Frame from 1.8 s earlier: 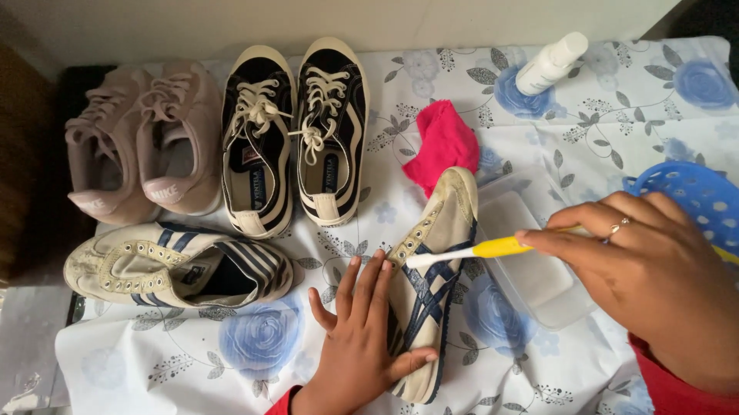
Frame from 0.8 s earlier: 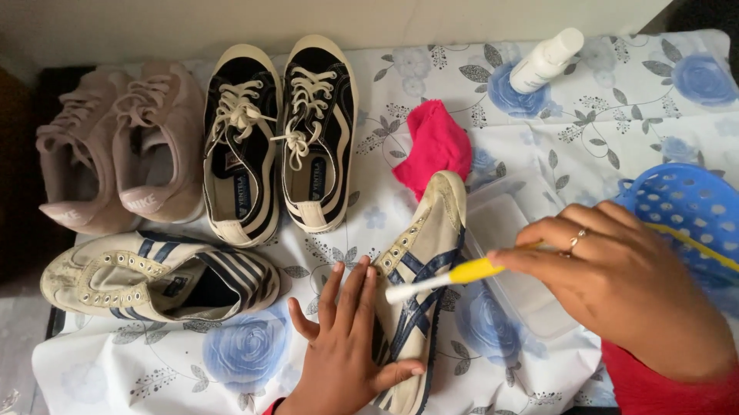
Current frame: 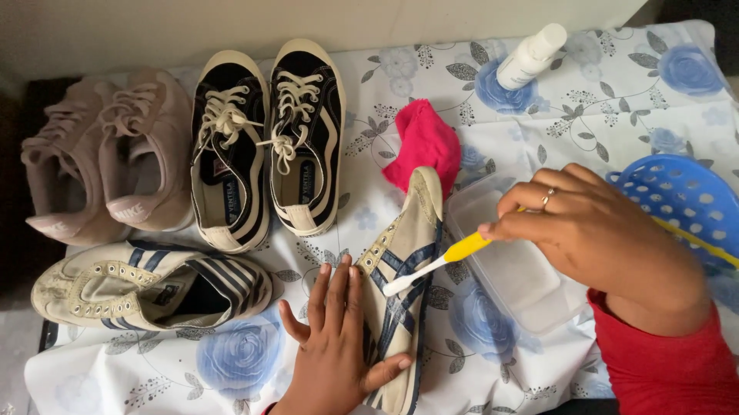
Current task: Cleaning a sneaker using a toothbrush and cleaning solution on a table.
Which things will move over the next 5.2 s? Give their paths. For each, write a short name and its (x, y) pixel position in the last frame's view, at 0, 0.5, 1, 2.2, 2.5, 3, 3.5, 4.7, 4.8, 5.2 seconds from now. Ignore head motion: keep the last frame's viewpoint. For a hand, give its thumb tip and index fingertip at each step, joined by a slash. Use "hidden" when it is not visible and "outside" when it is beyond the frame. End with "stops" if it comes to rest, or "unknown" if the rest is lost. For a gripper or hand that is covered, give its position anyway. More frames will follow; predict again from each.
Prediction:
yellow and white toothbrush: (464, 248) (470, 248) (467, 242) (491, 241) (480, 256) (469, 263) (482, 254) (481, 255) (484, 239) (469, 230)
right hand: (520, 224)/(490, 229) (528, 229)/(497, 229) (525, 229)/(492, 225) (536, 212)/(509, 221) (528, 223)/(494, 236) (522, 230)/(485, 241) (529, 229)/(501, 231) (535, 220)/(501, 235) (537, 213)/(496, 218) (530, 211)/(492, 208)

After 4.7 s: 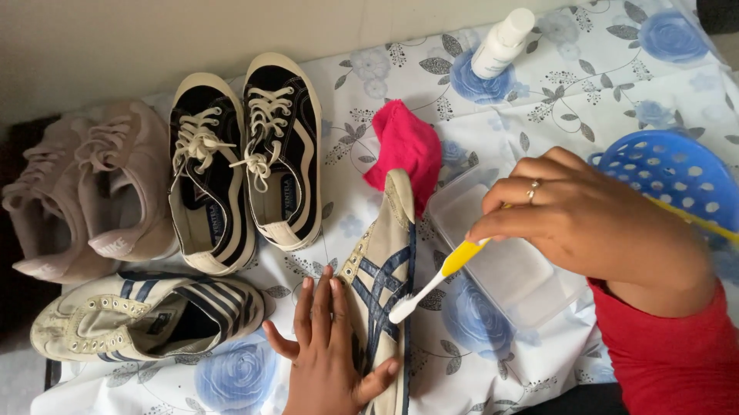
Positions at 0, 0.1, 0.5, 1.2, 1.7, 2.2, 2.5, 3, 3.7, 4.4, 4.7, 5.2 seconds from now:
yellow and white toothbrush: (462, 256) (464, 239) (446, 232) (428, 250) (434, 260) (552, 194) (521, 209) (535, 212) (529, 217) (556, 197) (489, 273) (445, 280)
left hand: (400, 361)/(337, 283) (400, 360)/(338, 282) (401, 363)/(337, 283) (404, 369)/(339, 283) (407, 371)/(339, 282) (405, 370)/(339, 281) (403, 374)/(335, 282) (402, 374)/(336, 283) (402, 375)/(336, 284) (403, 374)/(338, 283) (403, 390)/(339, 282) (406, 387)/(335, 285)
right hand: (512, 215)/(480, 234) (516, 207)/(473, 217) (506, 207)/(467, 208) (484, 224)/(446, 233) (481, 238)/(447, 244) (639, 184)/(577, 174) (572, 197)/(540, 205) (584, 206)/(555, 195) (560, 222)/(561, 218) (622, 200)/(586, 178) (538, 268)/(511, 249) (483, 268)/(464, 252)

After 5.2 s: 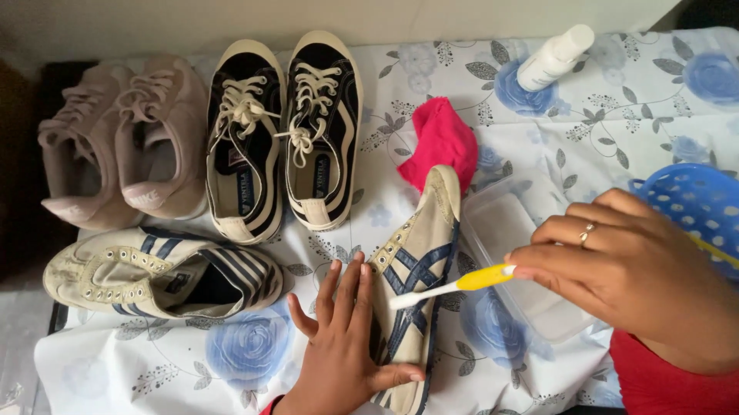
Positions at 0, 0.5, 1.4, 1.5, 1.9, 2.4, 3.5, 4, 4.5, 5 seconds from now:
yellow and white toothbrush: (485, 278) (466, 314) (466, 298) (474, 295) (491, 295) (506, 275) (513, 282) (518, 281) (528, 268) (552, 259)
left hand: (424, 380)/(366, 269) (426, 380)/(366, 270) (427, 374)/(366, 270) (427, 375)/(367, 271) (427, 373)/(367, 270) (424, 373)/(365, 270) (423, 368)/(363, 270) stops
right hand: (526, 271)/(510, 252) (509, 307)/(494, 299) (510, 295)/(496, 283) (511, 291)/(506, 284) (532, 306)/(515, 285) (563, 286)/(544, 277) (564, 297)/(544, 288) (571, 292)/(539, 279) (580, 289)/(554, 263) (605, 272)/(574, 247)

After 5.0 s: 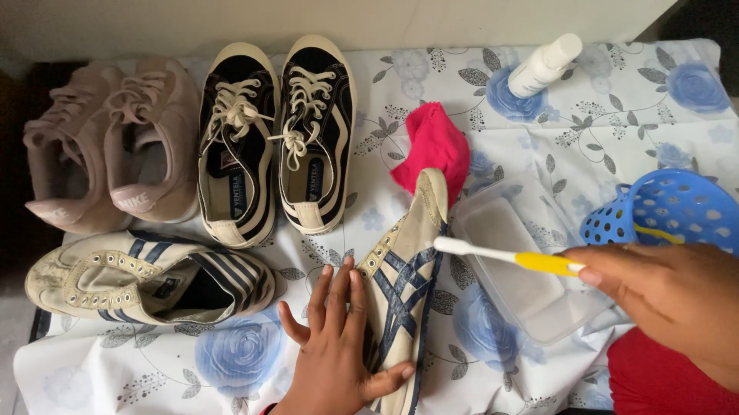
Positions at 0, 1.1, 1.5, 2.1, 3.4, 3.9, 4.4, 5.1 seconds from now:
yellow and white toothbrush: (543, 263) (522, 290) (495, 281) (468, 297) (489, 270) (495, 250) (498, 254) (516, 278)
left hand: (415, 368)/(358, 274) (415, 367)/(356, 274) (416, 377)/(358, 273) (418, 384)/(358, 272) (414, 380)/(357, 273) (411, 379)/(355, 272) stops
right hand: (594, 276)/(564, 251) (575, 298)/(536, 281) (543, 302)/(501, 265) (517, 318)/(475, 288) (548, 292)/(491, 257) (550, 272)/(491, 239) (552, 268)/(502, 246) (569, 273)/(514, 266)

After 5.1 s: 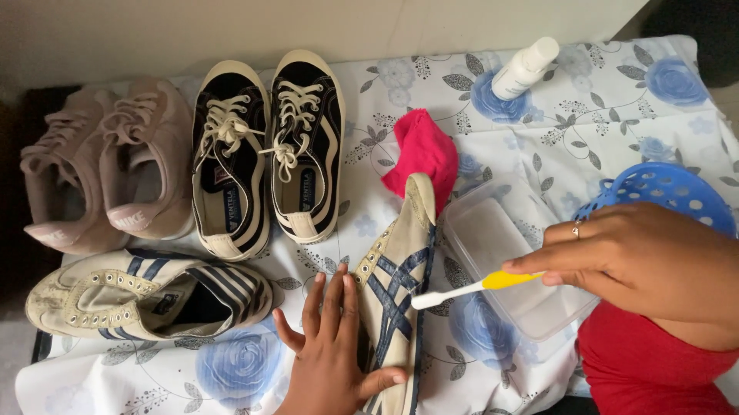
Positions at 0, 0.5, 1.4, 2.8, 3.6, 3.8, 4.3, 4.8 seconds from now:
yellow and white toothbrush: (506, 278) (496, 257) (460, 323) (458, 321) (499, 259) (499, 272) (475, 293) (482, 295)
right hand: (557, 271)/(503, 266) (550, 261)/(500, 247) (517, 321)/(465, 314) (538, 310)/(461, 310) (570, 273)/(503, 248) (554, 282)/(504, 259) (545, 288)/(480, 284) (549, 282)/(486, 281)

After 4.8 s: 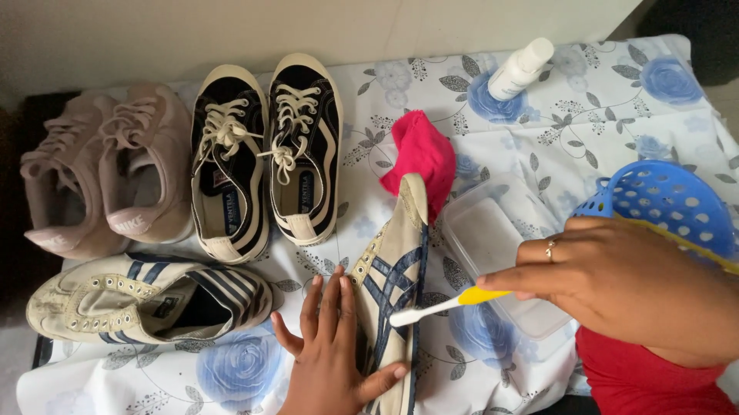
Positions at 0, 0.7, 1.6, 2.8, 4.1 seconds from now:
yellow and white toothbrush: (480, 294) (526, 245) (521, 321) (497, 332) (497, 332)
bright pink cloth: (421, 154) (421, 154) (421, 154) (442, 229) (391, 294)
left hand: (409, 370)/(345, 279) (410, 372)/(348, 281) (419, 370)/(344, 291) stops
right hand: (546, 280)/(484, 279) (556, 245)/(539, 239) (525, 308)/(487, 279) (523, 275)/(480, 249) (422, 354)/(393, 293)

